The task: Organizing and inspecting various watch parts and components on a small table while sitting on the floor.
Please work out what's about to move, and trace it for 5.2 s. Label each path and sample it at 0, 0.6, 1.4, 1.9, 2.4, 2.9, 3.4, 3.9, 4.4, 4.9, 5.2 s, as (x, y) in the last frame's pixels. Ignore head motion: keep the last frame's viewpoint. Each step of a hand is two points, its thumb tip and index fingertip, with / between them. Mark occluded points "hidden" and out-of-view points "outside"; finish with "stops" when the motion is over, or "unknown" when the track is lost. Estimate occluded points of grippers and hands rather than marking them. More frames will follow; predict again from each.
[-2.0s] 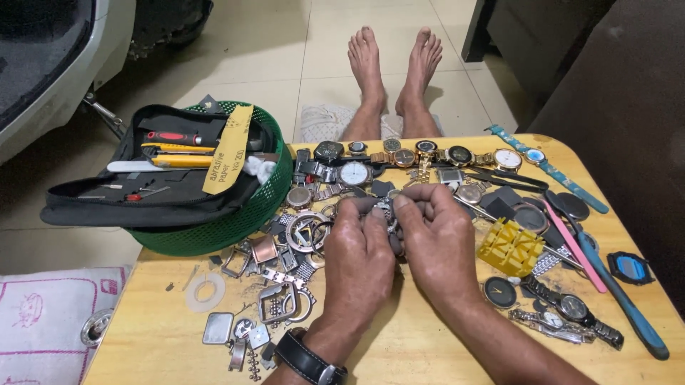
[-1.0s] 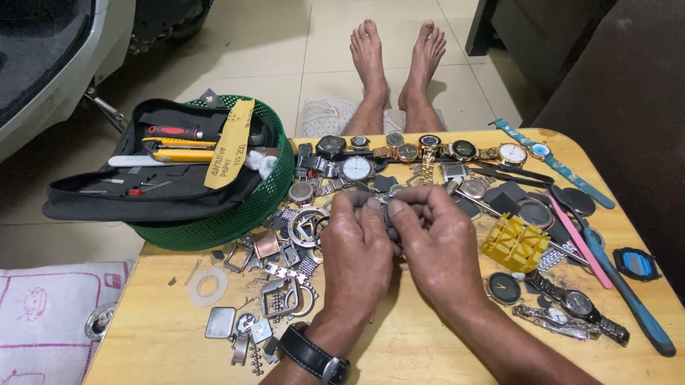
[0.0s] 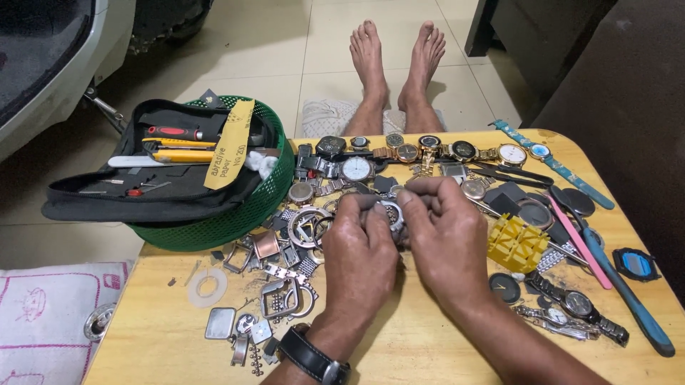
left hand: (376, 212)/(382, 203) (373, 212)/(380, 200) (374, 211)/(380, 202) (372, 212)/(376, 202) (373, 211)/(379, 202) (389, 219)/(386, 198) (379, 212)/(383, 200) (379, 204)/(384, 198) (390, 216)/(399, 211) (387, 215)/(397, 211) (382, 212)/(393, 208)

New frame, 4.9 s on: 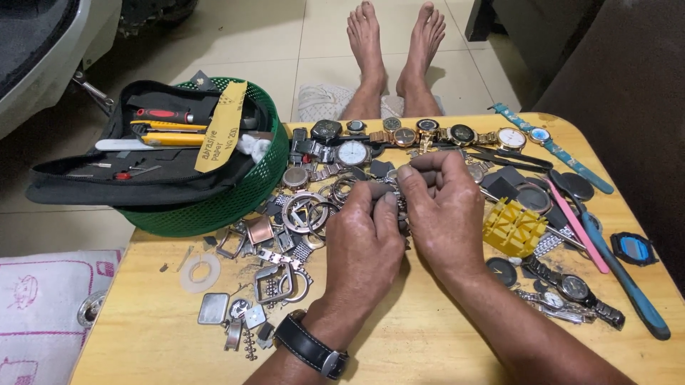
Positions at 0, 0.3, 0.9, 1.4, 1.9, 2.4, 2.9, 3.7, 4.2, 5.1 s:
right hand: (408, 169)/(414, 164) (403, 171)/(411, 166) (400, 175)/(411, 168) (402, 171)/(412, 163) (403, 175)/(409, 168) (399, 178)/(405, 173) (399, 177)/(407, 171) (397, 182)/(408, 166) (403, 175)/(411, 164) (401, 177)/(412, 164)

